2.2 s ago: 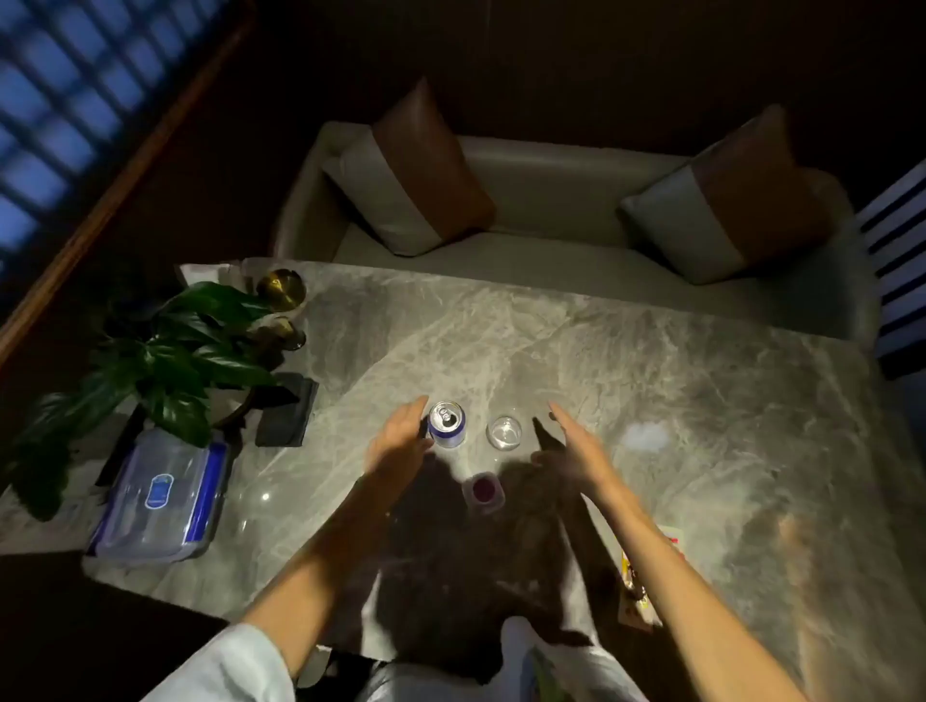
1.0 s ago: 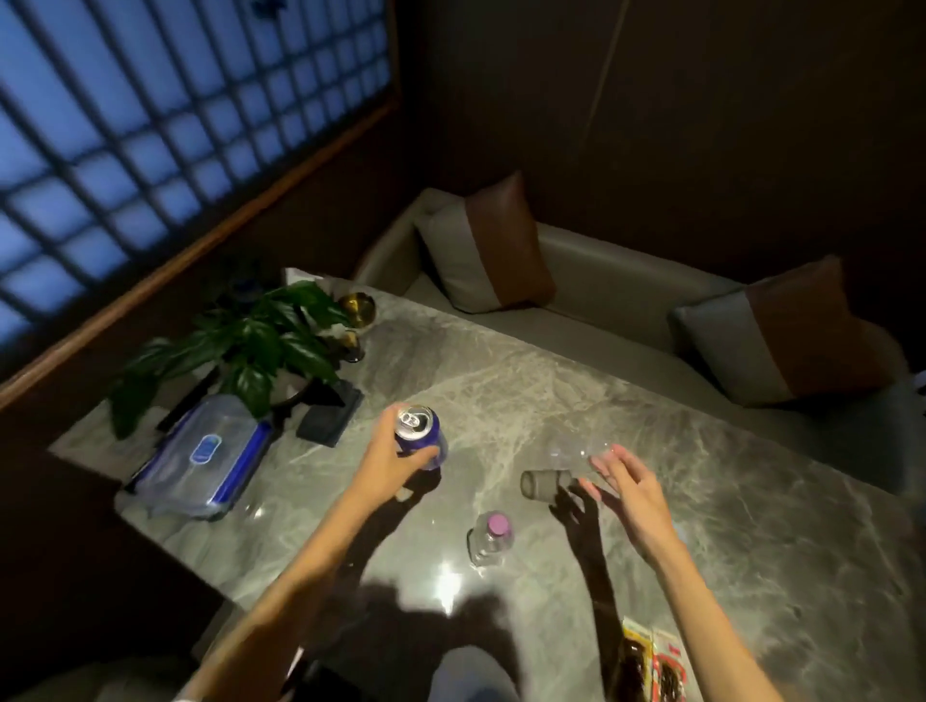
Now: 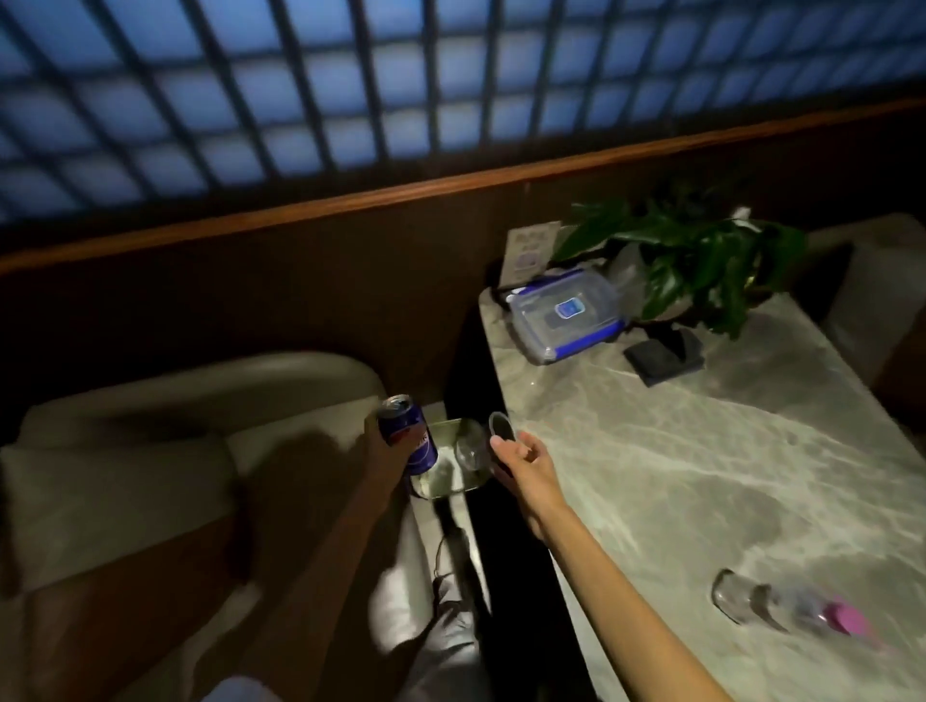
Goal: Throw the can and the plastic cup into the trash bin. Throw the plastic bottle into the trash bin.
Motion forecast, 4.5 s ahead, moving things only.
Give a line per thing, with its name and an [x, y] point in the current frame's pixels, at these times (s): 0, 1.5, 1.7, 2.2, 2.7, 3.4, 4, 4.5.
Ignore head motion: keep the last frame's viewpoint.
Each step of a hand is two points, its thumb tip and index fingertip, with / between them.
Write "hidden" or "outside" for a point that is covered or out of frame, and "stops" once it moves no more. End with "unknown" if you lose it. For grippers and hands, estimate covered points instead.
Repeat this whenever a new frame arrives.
blue soda can: [408, 434] [421, 448] [418, 443] [424, 450] stops
left hand: [424, 441]/[401, 417] [437, 454]/[424, 448] [431, 458]/[429, 450] [398, 469]/[402, 456] [509, 499]/[500, 483] outside [859, 636]/[864, 586] [846, 617]/[847, 611]
right hand: [491, 444]/[509, 436] [461, 446]/[472, 456] [457, 447]/[471, 453] [429, 458]/[455, 441] [545, 544]/[571, 507] outside [857, 699]/[873, 672] [861, 671]/[820, 637]

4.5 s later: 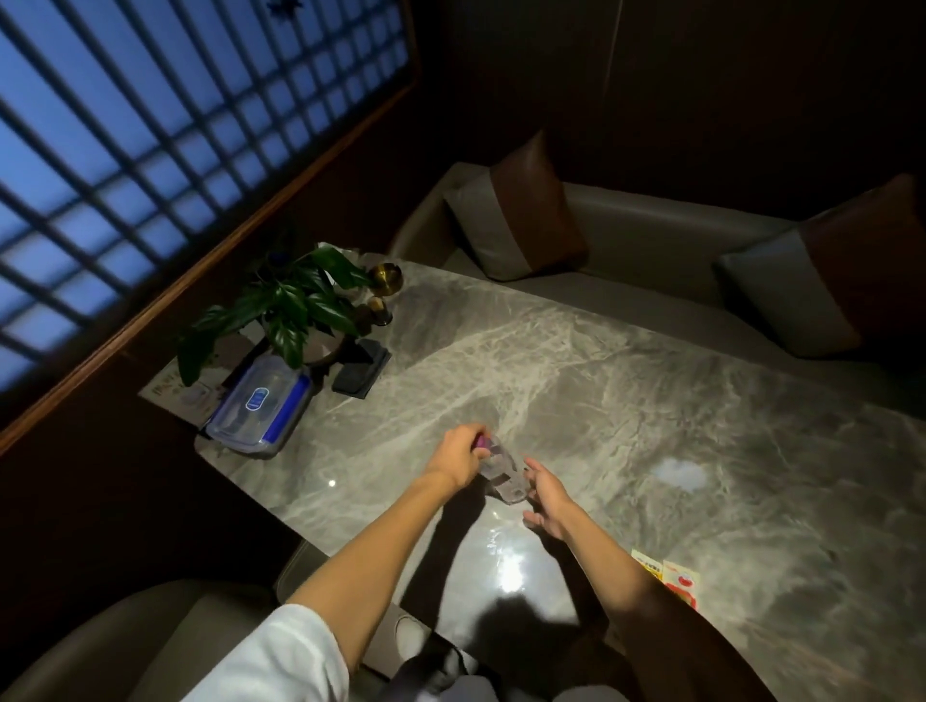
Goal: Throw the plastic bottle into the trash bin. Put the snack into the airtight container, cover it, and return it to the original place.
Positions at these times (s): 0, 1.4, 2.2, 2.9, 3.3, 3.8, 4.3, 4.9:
clear plastic bottle with pink cap: [501, 469] [188, 577] [324, 575] [339, 576] [343, 586] stops
left hand: [479, 450]/[485, 444] [107, 640]/[94, 632] [277, 607]/[286, 598] [309, 592]/[317, 592] unknown
right hand: [526, 467]/[512, 466] [198, 543]/[214, 538] [326, 552]/[340, 555] [341, 560]/[347, 555] unknown

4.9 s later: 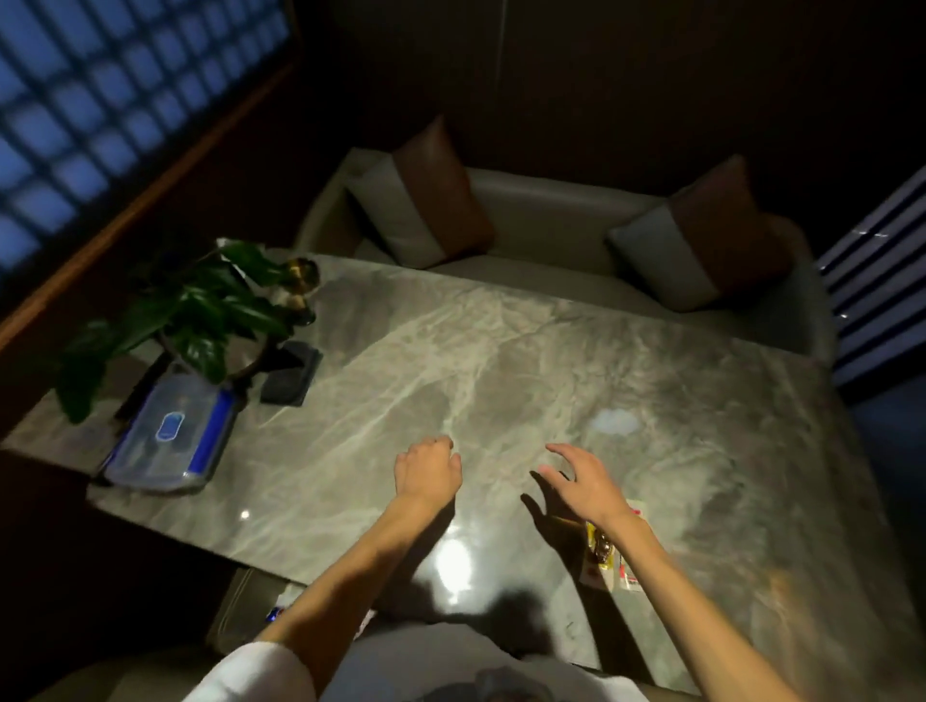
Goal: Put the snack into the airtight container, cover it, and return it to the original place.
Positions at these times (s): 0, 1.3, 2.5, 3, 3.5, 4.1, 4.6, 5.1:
clear container with blue latches: [172, 433] [177, 433] [498, 503] [512, 493] [505, 484] [492, 495] [492, 494] [483, 504]
clear container lid with blue label: [169, 426] [169, 430] [499, 496] [513, 488] [506, 478] [493, 490] [523, 491] [609, 556]
left hand: [454, 451]/[447, 448] [120, 455]/[107, 445] [495, 542]/[494, 524] [487, 500]/[486, 494] [473, 476]/[478, 481] [445, 483]/[452, 487] [471, 469]/[469, 447] [468, 439]/[462, 443]
right hand: [539, 469]/[544, 450] [180, 442]/[188, 439] [537, 483]/[534, 466] [545, 524]/[559, 486] [548, 488]/[542, 490] [542, 502]/[534, 504] [536, 499]/[550, 489] [627, 577]/[659, 568]

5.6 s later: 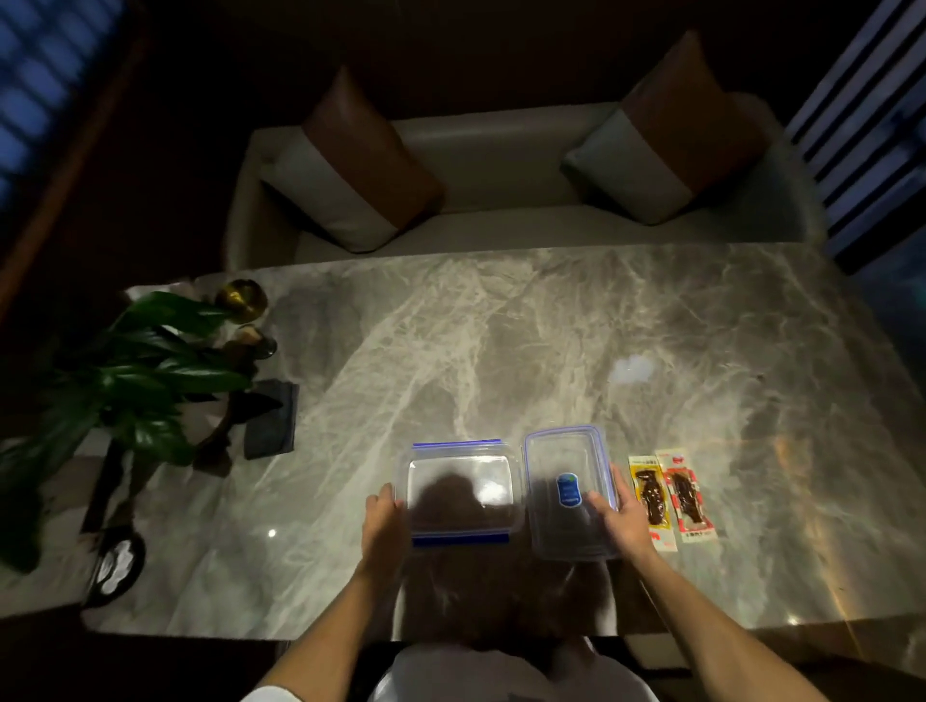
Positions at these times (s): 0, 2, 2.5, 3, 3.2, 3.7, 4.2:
red and yellow snack packets: [670, 498] [676, 493] [644, 512] [646, 510] [652, 501] [530, 431] [476, 476]
left hand: [398, 503]/[400, 501] [697, 443]/[687, 437] [648, 472]/[646, 460] [638, 477]/[641, 471] [646, 463]/[652, 462] [499, 427]/[496, 424] [429, 472]/[433, 465]

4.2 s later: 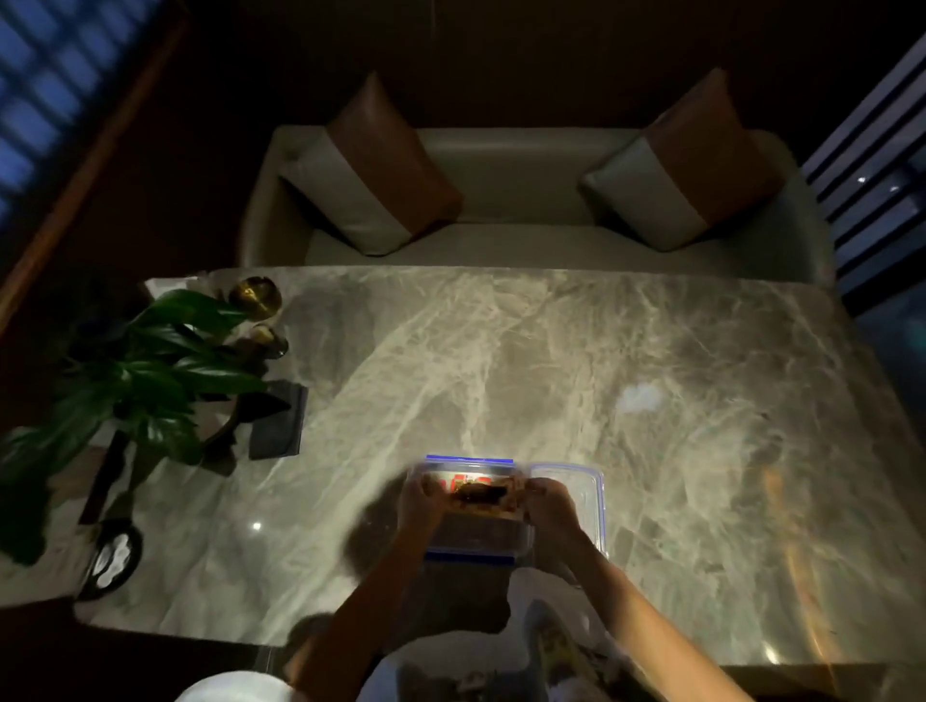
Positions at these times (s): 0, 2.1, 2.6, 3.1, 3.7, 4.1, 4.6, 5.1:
clear container lid with blue label: [570, 514] [568, 528] [565, 526] [599, 463] [472, 494] [472, 506] [472, 503] [462, 498]
left hand: [437, 488]/[441, 480] [551, 447]/[546, 454] [555, 475]/[552, 467] [566, 428]/[557, 404] [414, 505]/[401, 499] [409, 519]/[399, 518] [406, 520]/[396, 510] [432, 533]/[437, 532]
right hand: [516, 500]/[506, 503] [597, 598]/[600, 592] [584, 613]/[583, 605] [624, 528]/[637, 495] [529, 524]/[527, 497] [524, 529]/[518, 505] [529, 526]/[525, 512] [479, 477]/[492, 450]

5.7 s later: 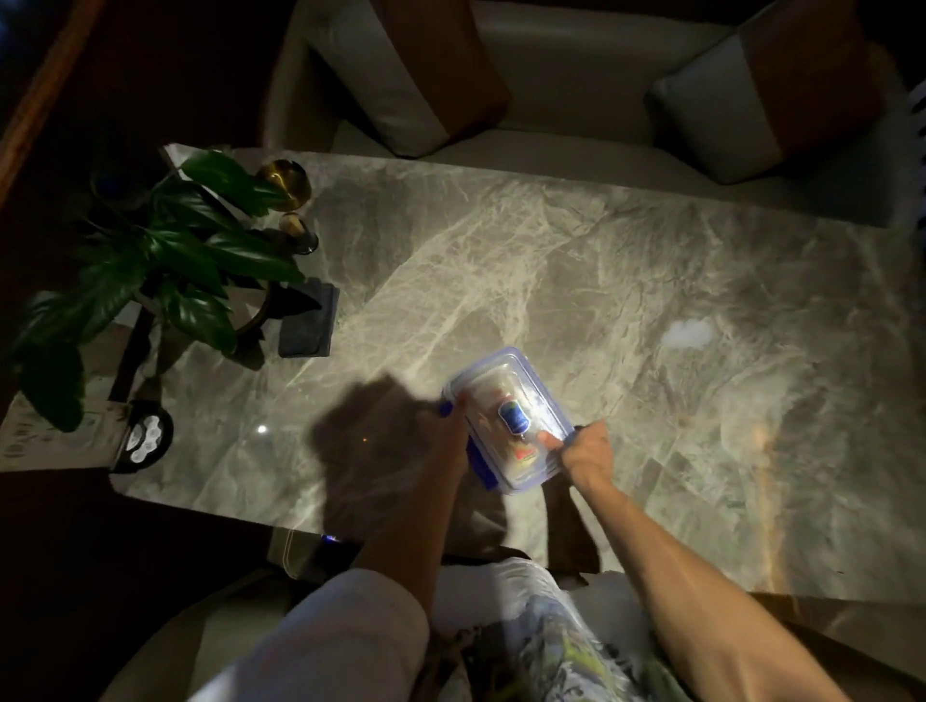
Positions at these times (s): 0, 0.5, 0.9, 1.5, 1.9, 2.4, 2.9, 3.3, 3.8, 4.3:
clear container with blue latches: [508, 423] [513, 419] [514, 418] [515, 418] [504, 419] [516, 418] [519, 408] [518, 405] [517, 405] [418, 387]
clear container lid with blue label: [512, 417] [516, 414] [517, 415] [516, 416] [509, 417] [520, 414] [522, 404] [523, 401] [527, 403] [414, 385]
red and yellow snack packets: [509, 427] [512, 424] [514, 421] [511, 422] [505, 423] [512, 420] [515, 411] [513, 409] [505, 404] [419, 388]
left hand: [470, 394]/[462, 413] [493, 400]/[489, 412] [491, 399]/[482, 405] [495, 402]/[478, 415] [516, 442]/[521, 459] [471, 428]/[460, 426] [512, 436]/[505, 374] [509, 430]/[517, 375] [488, 421]/[465, 406] [369, 433]/[374, 433]
right hand: [538, 434]/[582, 439] [534, 443]/[573, 473] [530, 443]/[565, 459] [531, 445]/[558, 441] [551, 401]/[546, 382] [566, 426]/[571, 419] [536, 466]/[547, 372] [536, 447]/[530, 369] [581, 403]/[588, 392] [471, 383]/[466, 347]

